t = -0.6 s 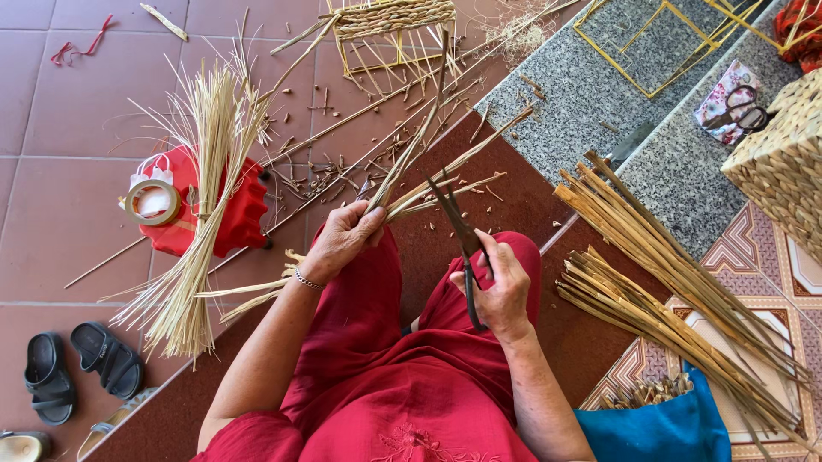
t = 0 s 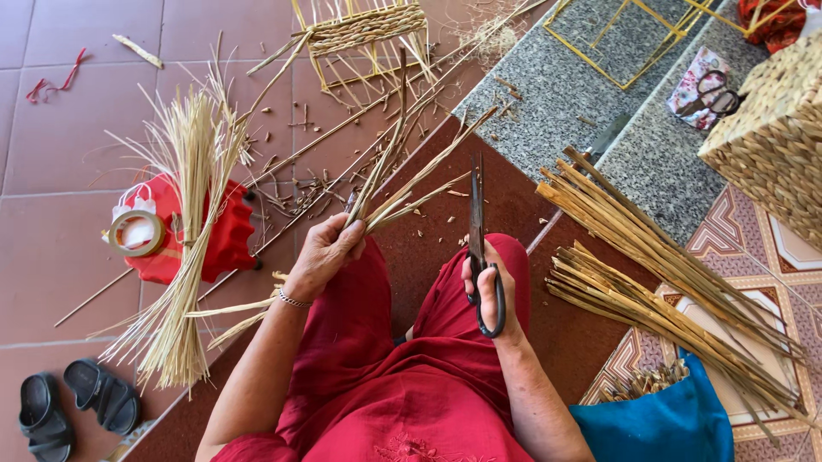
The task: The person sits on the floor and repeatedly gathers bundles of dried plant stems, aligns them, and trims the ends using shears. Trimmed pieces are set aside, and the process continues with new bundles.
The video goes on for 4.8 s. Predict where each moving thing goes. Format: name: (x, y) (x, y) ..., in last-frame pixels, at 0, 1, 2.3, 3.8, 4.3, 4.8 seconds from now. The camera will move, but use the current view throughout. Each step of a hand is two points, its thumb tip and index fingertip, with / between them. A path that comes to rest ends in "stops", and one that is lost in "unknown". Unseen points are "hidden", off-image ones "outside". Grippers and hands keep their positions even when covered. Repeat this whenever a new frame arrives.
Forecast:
black metal shears: (478, 249) (466, 258) (474, 240) (474, 228) (543, 302) (541, 362)
bundle of thin dried stems: (356, 225) (350, 225) (366, 231) (381, 235) (359, 183) (362, 114)
left hand: (360, 226)/(368, 230) (353, 226)/(356, 238) (374, 240)/(378, 230) (379, 243)/(384, 247) (365, 206)/(364, 198) (395, 126)/(398, 121)
right hand: (490, 272)/(469, 238) (484, 276)/(452, 250) (480, 263)/(465, 235) (485, 250)/(461, 225) (530, 317)/(548, 299) (537, 387)/(557, 365)

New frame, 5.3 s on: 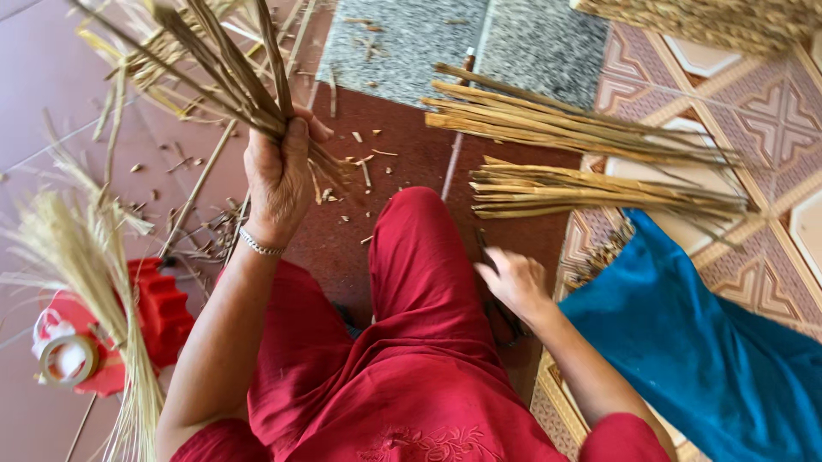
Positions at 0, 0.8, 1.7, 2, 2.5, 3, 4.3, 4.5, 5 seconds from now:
bundle of thin dried stems: (257, 109) (624, 187) (604, 199) stops
bundle of golden dried stems: (565, 131) (565, 131) (565, 131) (565, 131) (560, 148) (563, 146) (396, 256) (392, 250) (377, 282)
left hand: (301, 126)/(310, 122) (397, 195)/(386, 136) (336, 204)/(315, 166) (339, 205)/(320, 169) (339, 206)/(322, 172) (343, 206)/(328, 177) (291, 262)/(281, 244) (338, 262)/(354, 251) (284, 258)/(294, 237)
right hand: (478, 271)/(488, 255) (617, 177)/(603, 173) (637, 208)/(657, 210) (547, 164)/(561, 132) (522, 163)/(527, 142) (532, 153)/(533, 140) (396, 245)/(387, 223) (385, 241)/(384, 219) (373, 264)/(372, 245)

